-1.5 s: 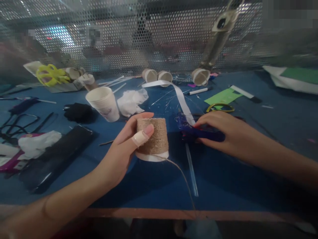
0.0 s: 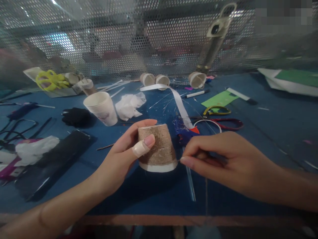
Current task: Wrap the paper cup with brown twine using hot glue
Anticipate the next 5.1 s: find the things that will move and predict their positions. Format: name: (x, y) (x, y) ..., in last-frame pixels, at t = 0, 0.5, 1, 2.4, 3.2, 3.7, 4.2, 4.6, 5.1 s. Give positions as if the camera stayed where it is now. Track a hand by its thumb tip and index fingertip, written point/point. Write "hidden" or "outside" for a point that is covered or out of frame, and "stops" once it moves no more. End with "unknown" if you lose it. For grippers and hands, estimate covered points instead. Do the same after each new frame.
twine-wrapped paper cup: (157, 148) (160, 149) (161, 150) (156, 152) (147, 144) (140, 138) (146, 138) (147, 139) (148, 141)
blue hot glue gun: (187, 135) (187, 135) (187, 135) (187, 135) (189, 134) (220, 114) (236, 159) (233, 163) (233, 167)
brown twine strand: (180, 161) (181, 161) (180, 162) (176, 164) (175, 182) stops
left hand: (157, 132)/(155, 124) (158, 133)/(157, 125) (159, 134)/(159, 124) (167, 140)/(154, 123) (140, 122)/(146, 116) (131, 118)/(147, 121) (142, 124)/(151, 120) (138, 122)/(147, 117) (143, 124)/(149, 119)
right hand: (181, 159)/(191, 171) (182, 159)/(192, 171) (180, 160)/(195, 171) (176, 161)/(185, 169) (200, 139)/(192, 133) (199, 126)/(199, 122) (201, 160)/(216, 168) (212, 173)/(225, 173) (209, 170)/(225, 170)

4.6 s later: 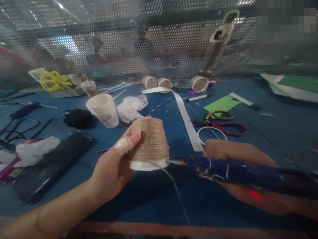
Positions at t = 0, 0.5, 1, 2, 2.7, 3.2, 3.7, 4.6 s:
blue hot glue gun: (241, 173) (240, 177) (240, 179) (239, 179) (232, 185) (231, 184) (229, 183) (227, 183)
left hand: (142, 127)/(150, 121) (147, 129)/(152, 123) (147, 130)/(152, 121) (145, 133)/(152, 122) (151, 138)/(147, 120) (151, 139)/(146, 119) (155, 140)/(144, 121) (146, 134)/(143, 119)
right hand: (219, 182)/(232, 183) (215, 179)/(232, 180) (219, 181)/(236, 182) (217, 183)/(233, 181) (210, 172)/(227, 181) (208, 174)/(227, 177) (207, 175)/(222, 177) (207, 170)/(226, 182)

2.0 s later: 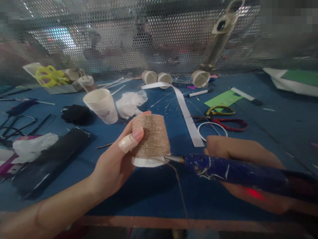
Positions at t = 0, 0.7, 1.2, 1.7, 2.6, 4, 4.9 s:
blue hot glue gun: (241, 173) (234, 180) (233, 178) (230, 177) (228, 178) (229, 181) (228, 174)
left hand: (143, 126)/(151, 116) (150, 132)/(145, 114) (150, 132)/(144, 112) (153, 134)/(143, 114) (145, 128)/(142, 113) (147, 124)/(147, 113) (141, 117)/(147, 116)
right hand: (217, 178)/(234, 175) (211, 166)/(228, 175) (208, 169)/(228, 171) (207, 170)/(223, 171) (207, 165)/(227, 176) (207, 166)/(230, 179) (208, 161)/(221, 166)

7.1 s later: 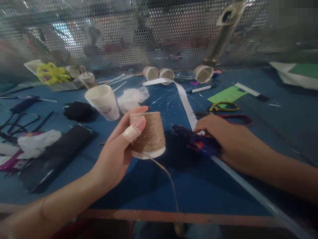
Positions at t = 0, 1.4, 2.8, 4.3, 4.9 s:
twine-wrapped paper cup: (148, 135) (151, 143) (158, 147) (161, 146) (158, 144)
blue hot glue gun: (199, 142) (189, 134) stops
brown twine strand: (171, 179) (172, 167) (180, 162) (183, 158) (178, 156)
left hand: (145, 113)/(147, 110) (159, 131)/(152, 116) (166, 127)/(158, 118) (162, 124)/(162, 117) (173, 134)/(158, 116)
right hand: (201, 140)/(196, 135) (178, 164)/(187, 181) (179, 160)/(196, 174) (182, 154)/(209, 169) (178, 152)/(203, 166)

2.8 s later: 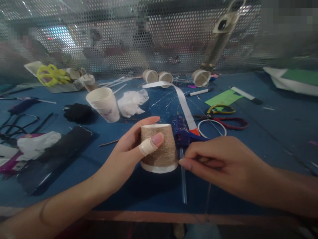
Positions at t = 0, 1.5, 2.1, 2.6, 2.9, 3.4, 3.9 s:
twine-wrapped paper cup: (159, 148) (162, 147) (158, 146) (156, 140) (156, 140) (148, 133) (149, 133)
brown twine strand: (179, 163) (182, 159) (177, 157) (177, 154) (178, 156) (184, 176) (184, 176)
left hand: (166, 130)/(159, 121) (163, 127)/(163, 120) (173, 136)/(159, 118) (159, 124)/(155, 117) (159, 125)/(156, 117) (141, 113)/(153, 108) (143, 113)/(149, 107)
right hand: (179, 160)/(194, 174) (181, 154)/(207, 169) (178, 153)/(201, 166) (178, 155)/(184, 165) (182, 157)/(182, 168) (193, 134)/(203, 145) unknown

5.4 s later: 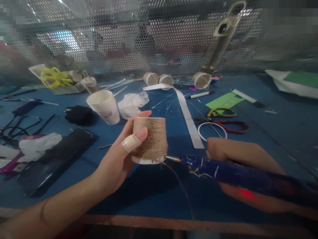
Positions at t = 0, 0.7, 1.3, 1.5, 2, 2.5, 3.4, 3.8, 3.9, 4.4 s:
twine-wrapped paper cup: (150, 141) (152, 142) (153, 142) (152, 141) (150, 140) (153, 143) (154, 143) (153, 143) (153, 144) (156, 143)
blue hot glue gun: (238, 176) (237, 182) (235, 185) (235, 183) (236, 180) (235, 185) (237, 185) (237, 185) (237, 184) (237, 187)
left hand: (148, 123)/(150, 115) (154, 126)/(150, 116) (156, 131)/(151, 116) (153, 129)/(150, 115) (146, 123)/(150, 114) (148, 125)/(153, 118) (151, 125)/(155, 120) (155, 125)/(155, 121) (157, 126)/(154, 121) (158, 127)/(156, 119)
right hand: (213, 173)/(232, 177) (210, 174)/(234, 180) (214, 169)/(232, 179) (211, 169)/(231, 176) (211, 166)/(229, 174) (213, 164)/(232, 178) unknown

